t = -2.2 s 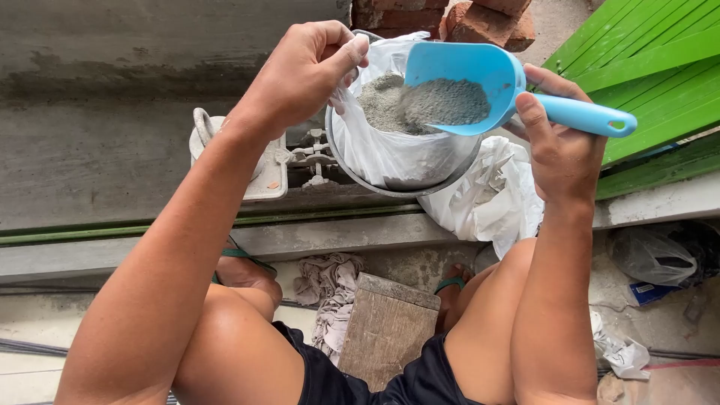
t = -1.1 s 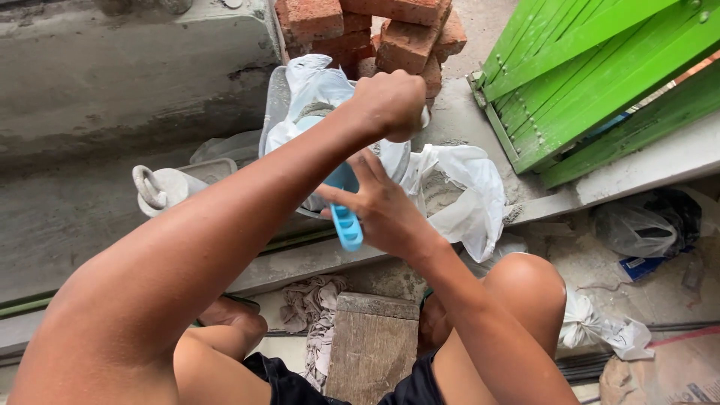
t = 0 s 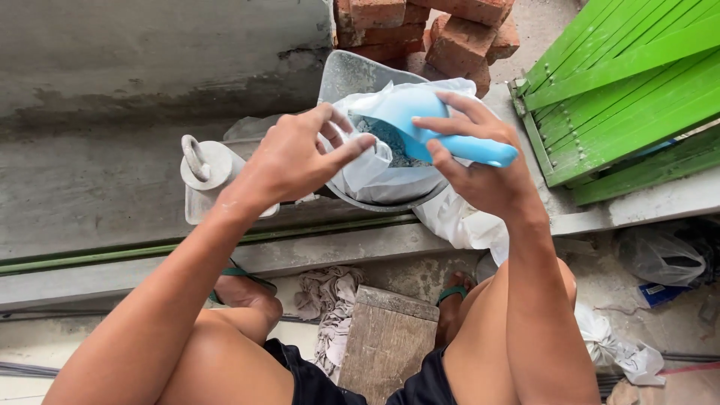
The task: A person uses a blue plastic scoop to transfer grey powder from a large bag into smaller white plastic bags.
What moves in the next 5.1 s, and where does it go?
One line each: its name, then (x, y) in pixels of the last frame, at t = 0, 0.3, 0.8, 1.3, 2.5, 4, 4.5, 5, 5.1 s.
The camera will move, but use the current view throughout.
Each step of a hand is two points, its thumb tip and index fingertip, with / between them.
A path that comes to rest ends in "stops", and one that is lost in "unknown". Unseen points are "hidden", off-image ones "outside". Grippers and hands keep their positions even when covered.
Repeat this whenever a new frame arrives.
blue plastic scoop: (425, 126) (424, 117) (444, 106) (446, 116) (422, 131) (532, 252) (477, 203) (526, 190) (526, 196)
white plastic bag well filled with grey powder: (388, 146) (389, 152) (399, 149) (381, 136) (385, 128) stops
white plastic bag with a little grey powder: (464, 219) (464, 219) (464, 219) (464, 219) (464, 219) (497, 207) (496, 191) stops
left hand: (374, 143)/(349, 140) (391, 178)/(384, 129) (379, 158)/(367, 148) (335, 94)/(336, 112) (178, 140)/(172, 124) (520, 169)/(549, 150) (494, 133)/(495, 144) (526, 119)/(520, 129) (518, 133)/(507, 141)
right hand: (431, 142)/(416, 124) (452, 127)/(441, 101) (479, 108)/(471, 80) (449, 120)/(446, 100) (420, 146)/(409, 120) (535, 280)/(548, 265) (471, 215)/(471, 203) (511, 200)/(523, 186) (514, 200)/(527, 186)

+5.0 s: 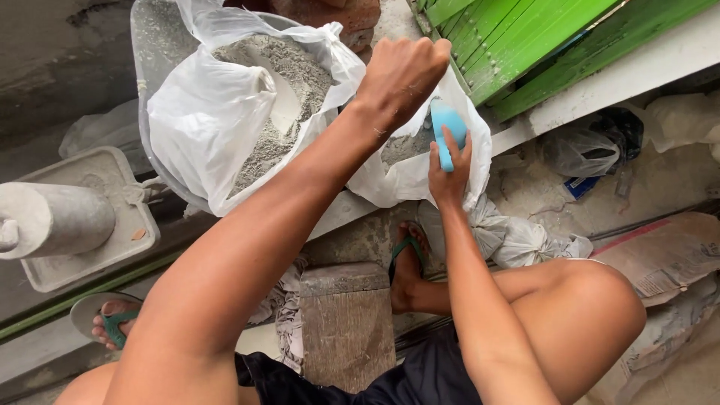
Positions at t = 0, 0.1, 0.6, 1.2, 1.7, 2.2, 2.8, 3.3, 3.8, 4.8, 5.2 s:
blue plastic scoop: (447, 130) (448, 137) (430, 150) (410, 150) (408, 155) (427, 160) (443, 178) (487, 140) (370, 44) (232, 102) (251, 126)
white plastic bag well filled with grey powder: (248, 110) (248, 110) (248, 110) (248, 110) (248, 110) (248, 110) (248, 110) (248, 110) (233, 127) (224, 136) (222, 136)
white plastic bag with a little grey powder: (419, 149) (418, 151) (423, 150) (415, 151) (409, 144) (402, 148) (399, 155) (391, 178) stops
left hand: (428, 53)/(423, 67) (423, 71)/(412, 84) (393, 92)/(401, 102) (371, 98)/(379, 105) (369, 106)/(382, 112) (361, 86)/(374, 97) (351, 83)/(380, 70) (310, 77)/(282, 14) (102, 104)/(94, 135) (116, 113)/(67, 52) (131, 119)/(108, 68)
right hand: (434, 145)/(443, 127) (437, 144)/(447, 125) (430, 156)/(435, 141) (425, 155)/(426, 145) (425, 154)/(421, 153) (462, 178)/(450, 165) (495, 208)/(476, 192) (596, 200)/(535, 149) (482, 34)/(430, 4) (230, 139)/(207, 67) (245, 144)/(223, 82)

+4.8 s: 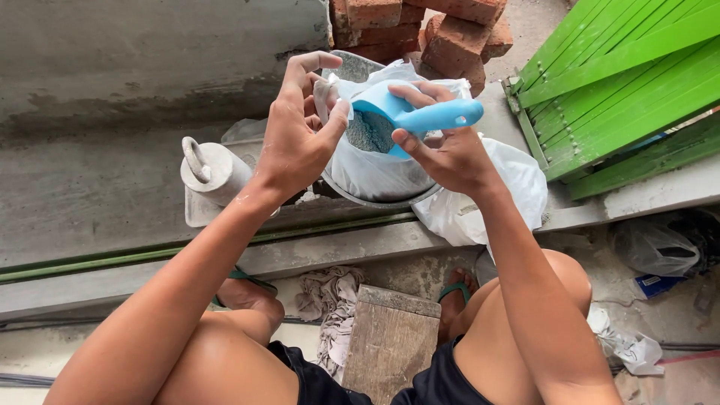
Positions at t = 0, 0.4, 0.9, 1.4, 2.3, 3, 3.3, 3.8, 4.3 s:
blue plastic scoop: (403, 114) (408, 132) (439, 124) (438, 123) (436, 115) (428, 120) (425, 121) (428, 122) (442, 112)
left hand: (346, 104)/(339, 68) (354, 109)/(355, 79) (351, 136)/(321, 109) (335, 83)/(313, 114) (341, 109)/(321, 127) (341, 84)/(336, 106) (341, 94)/(331, 114) (337, 86)/(334, 107) (335, 85)/(340, 95)
right hand: (397, 135)/(392, 92) (400, 142)/(401, 101) (430, 145)/(423, 99) (427, 142)/(414, 114) (422, 132)/(412, 102) (427, 114)/(430, 87) (422, 124)/(427, 88) (442, 120)/(445, 99) (485, 118)/(483, 95)

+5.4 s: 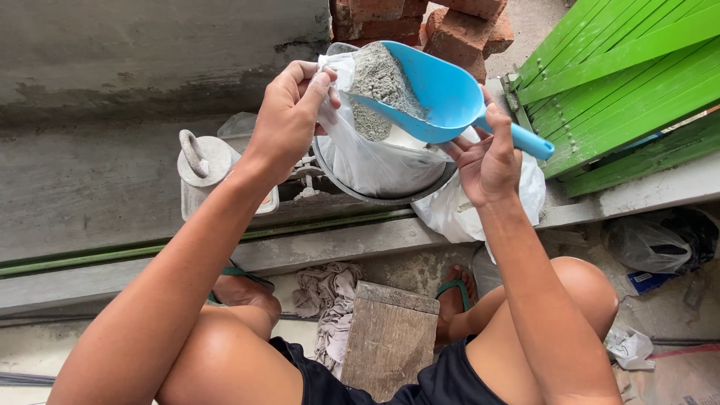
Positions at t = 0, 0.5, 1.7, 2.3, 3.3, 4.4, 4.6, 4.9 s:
blue plastic scoop: (441, 99) (440, 97) (573, 126) (532, 251) (528, 177) (540, 137) (543, 161) (589, 150)
white plastic bag well filled with grey powder: (382, 135) (381, 135) (397, 130) stops
white plastic bag with a little grey powder: (475, 200) (475, 200) (475, 200) (489, 195) (493, 190) (488, 177) (499, 184) (523, 202)
left hand: (327, 74)/(335, 81) (327, 73)/(335, 79) (453, 136)/(468, 134) (457, 171)/(487, 138) (472, 143)/(475, 142) (472, 254)/(453, 242) (486, 232)/(482, 202) (490, 229)/(494, 215)
right hand: (488, 113)/(479, 88) (491, 116)/(481, 90) (644, 166)/(622, 132) (571, 274)/(571, 259) (514, 186)/(504, 172) (524, 144)/(521, 121) (540, 151)/(536, 129) (641, 122)/(608, 105)

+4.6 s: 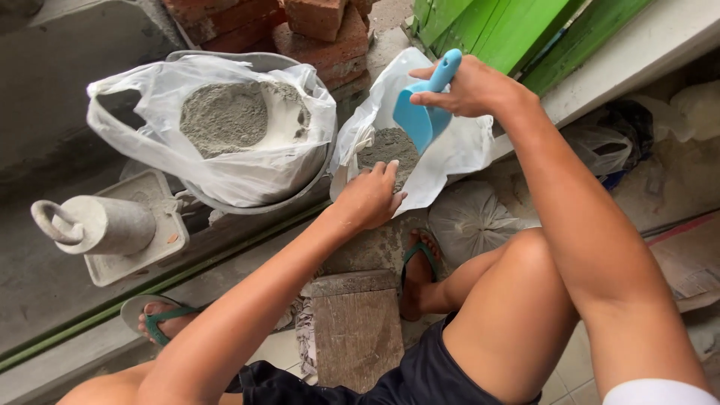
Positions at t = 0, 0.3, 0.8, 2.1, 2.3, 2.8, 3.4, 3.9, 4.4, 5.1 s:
blue plastic scoop: (425, 107) (448, 84) (314, 33) (273, 92) (268, 107) (273, 108) (269, 97) (273, 108) (280, 111) (285, 102)
white plastic bag well filled with grey powder: (234, 129) (234, 129) (234, 129) (210, 143) (210, 143) (218, 147) (232, 140) (238, 141) stops
white plastic bag with a little grey powder: (405, 141) (408, 160) (374, 161) stops
left hand: (405, 194)/(394, 164) (378, 199)/(382, 182) (189, 91)/(114, 52) (141, 115)/(139, 72) (143, 116)/(136, 76) (201, 140)/(173, 104) (197, 150)/(179, 152) (190, 145)/(192, 148) (200, 132)/(206, 125) (161, 119)/(171, 122)
right hand: (414, 98)/(411, 75) (479, 39)/(451, 30) outside (267, 91)/(255, 49) (255, 107)/(249, 71) (270, 101)/(266, 60) (260, 105)/(248, 59) (264, 112)/(263, 80) (265, 104)/(279, 75) (283, 86)/(293, 67)

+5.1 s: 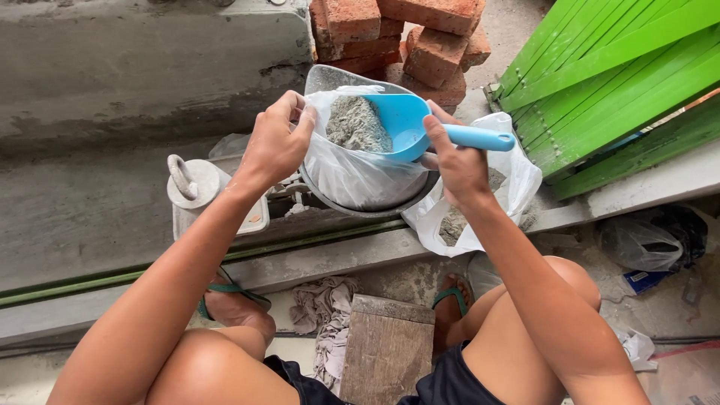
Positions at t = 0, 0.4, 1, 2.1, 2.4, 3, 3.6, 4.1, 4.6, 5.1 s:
blue plastic scoop: (414, 127) (417, 111) (414, 109) (461, 96) (547, 151) (524, 228) (490, 195) (515, 197) (494, 199) (619, 175)
white plastic bag with a little grey powder: (472, 194) (472, 194) (472, 194) (472, 194) (472, 194) (482, 188) (491, 184) (506, 198) (503, 198) (491, 211)
left hand: (310, 113)/(311, 118) (299, 122)/(300, 120) (295, 113)/(302, 112) (291, 16)/(337, 12) (425, 71)/(459, 67) (456, 192)/(470, 160) (470, 171)/(485, 142) (458, 165)/(475, 138) (475, 177)/(477, 140) (486, 165)/(490, 134)
right hand: (424, 114)/(427, 101) (465, 104)/(447, 106) (461, 102)/(442, 112) (526, 99)/(496, 98) (614, 181)/(578, 166) (558, 239)/(561, 229) (473, 198)/(482, 174) (499, 196)/(514, 178) (480, 200)/(491, 184) (670, 175)/(669, 157)

